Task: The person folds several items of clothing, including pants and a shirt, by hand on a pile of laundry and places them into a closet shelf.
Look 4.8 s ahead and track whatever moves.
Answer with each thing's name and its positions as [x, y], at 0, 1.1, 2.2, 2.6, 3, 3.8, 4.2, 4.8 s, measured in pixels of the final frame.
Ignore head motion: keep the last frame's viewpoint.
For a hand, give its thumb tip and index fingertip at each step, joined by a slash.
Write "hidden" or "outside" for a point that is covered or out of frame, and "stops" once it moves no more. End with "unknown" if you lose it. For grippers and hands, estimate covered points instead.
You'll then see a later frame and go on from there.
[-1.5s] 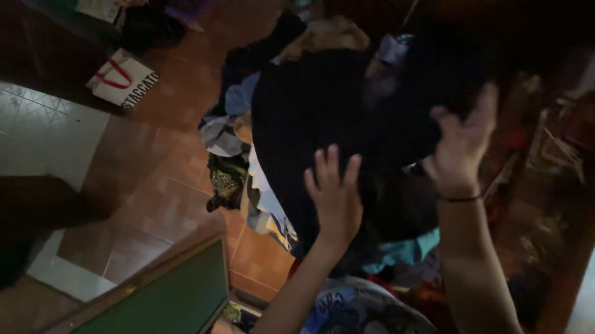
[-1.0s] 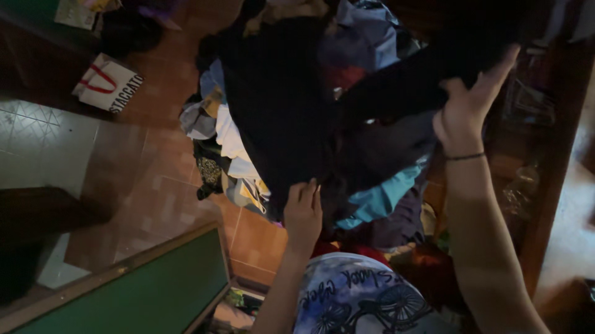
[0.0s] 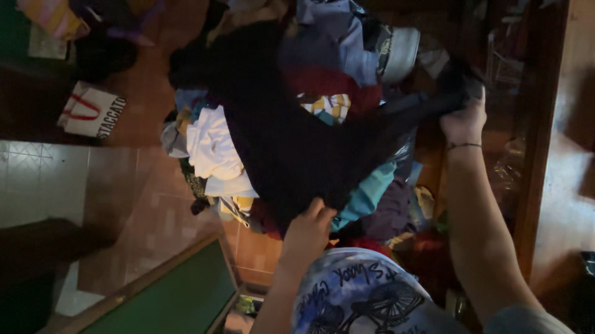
black pants: [293, 135] [289, 139] [264, 126] [275, 109] [264, 104] [259, 110] [276, 128] [289, 135]
left hand: [330, 220]/[333, 213] [326, 218]/[327, 213] [211, 107]/[196, 89] [191, 85]/[190, 66] [195, 5]/outside [258, 180]/[247, 172] [296, 222]/[280, 217] [316, 260]/[318, 255]
right hand: [477, 83]/[468, 71] [413, 117]/[419, 114] [211, 74]/[215, 53] [216, 90]/[221, 77] [263, 27]/[268, 34] [282, 111]/[292, 83] [316, 121]/[313, 119] [335, 126]/[339, 123]

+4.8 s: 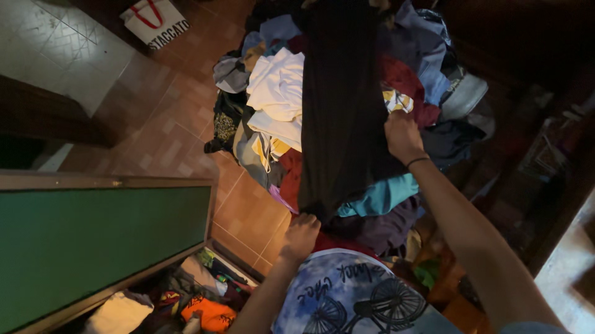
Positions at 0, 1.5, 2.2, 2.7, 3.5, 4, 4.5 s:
black pants: [344, 111] [348, 121] [352, 113] [345, 122] [346, 126] [347, 116] [341, 120]
left hand: [313, 231]/[317, 228] [367, 194]/[388, 162] [406, 186]/[391, 139] [380, 182]/[373, 151] [347, 180]/[341, 149] [314, 173]/[328, 131] [341, 175]/[338, 125]
right hand: [390, 122]/[393, 122] [530, 104]/[529, 91] [457, 133]/[514, 129] [307, 184]/[309, 166] [370, 161]/[370, 147] [337, 182]/[340, 163] [364, 155]/[364, 121]

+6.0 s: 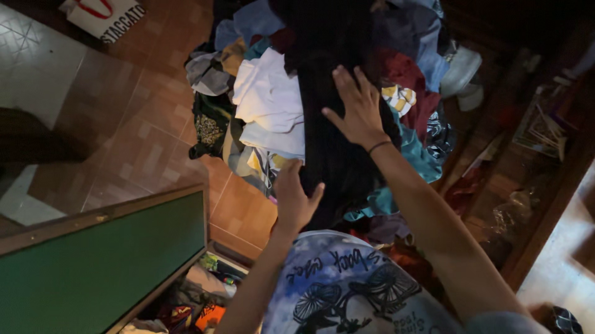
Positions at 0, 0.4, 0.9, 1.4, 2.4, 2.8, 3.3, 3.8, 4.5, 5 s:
black pants: [333, 121] [330, 125] [331, 124] [336, 135] [342, 142] [341, 137] [346, 138] [352, 134] [343, 155] [337, 157]
left hand: [322, 184]/[299, 162] [315, 188]/[302, 188] [320, 185]/[306, 186] [328, 219]/[318, 195] [337, 238]/[330, 208] [346, 237]/[340, 208] [330, 233]/[307, 199] [326, 236]/[345, 222] [363, 265]/[359, 247] [347, 280]/[347, 261]
right hand: [322, 112]/[333, 69] [302, 68]/[306, 61] [304, 63]/[303, 51] [336, 113]/[331, 81] [386, 188]/[389, 180] [384, 181]/[371, 179] [379, 182]/[368, 170] [375, 184]/[376, 173] [398, 199]/[394, 171] [392, 203]/[378, 192]

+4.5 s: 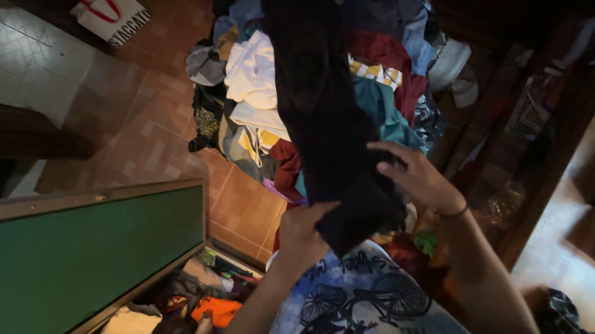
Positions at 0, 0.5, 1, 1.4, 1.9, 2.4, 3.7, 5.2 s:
black pants: [325, 121] [322, 126] [317, 90] [309, 79] [311, 70] [311, 70] [303, 87] [299, 82]
left hand: [342, 219]/[338, 202] [328, 239]/[329, 221] [297, 116]/[280, 96] [309, 129]/[279, 99] [306, 136]/[307, 107] [298, 147]/[309, 118] [279, 103]/[281, 120] [307, 150]/[297, 106]
right hand: [380, 165]/[377, 139] [378, 176]/[362, 162] [354, 117]/[364, 115] [347, 87]/[354, 84] [332, 151]/[335, 98] [355, 141]/[332, 104] [309, 120]/[318, 78] [326, 145]/[307, 95]

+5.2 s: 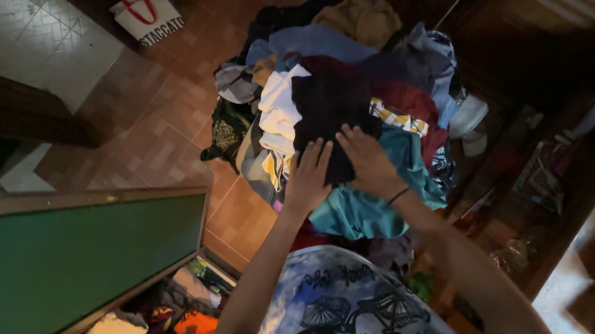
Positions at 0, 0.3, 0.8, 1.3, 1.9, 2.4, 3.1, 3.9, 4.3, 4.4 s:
black pants: [333, 121] [334, 139] [347, 156] [338, 182] [265, 254] [176, 309] outside outside outside outside
left hand: [330, 185]/[329, 144] [344, 183]/[334, 150] [338, 178]/[323, 155] [320, 175]/[302, 161] [228, 264]/[244, 245] outside outside outside outside outside
right hand: [349, 183]/[339, 135] [366, 180]/[350, 142] [378, 161]/[371, 140] [348, 207]/[368, 151] [305, 272]/[285, 240] [231, 327]/[208, 290] outside outside outside outside

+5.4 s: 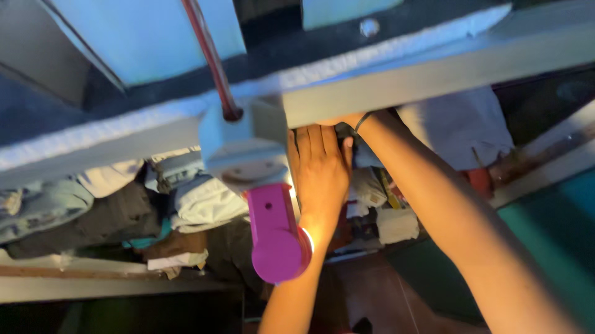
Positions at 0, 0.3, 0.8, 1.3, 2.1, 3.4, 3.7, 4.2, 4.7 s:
black pants: [339, 132] [332, 117] [332, 117] hidden hidden hidden hidden hidden hidden
left hand: [352, 138]/[324, 114] [360, 181]/[358, 150] [475, 289]/[492, 229] outside outside outside outside outside outside
right hand: [309, 86]/[312, 76] [395, 77]/[390, 64] [456, 299]/[471, 245] outside outside outside outside outside outside

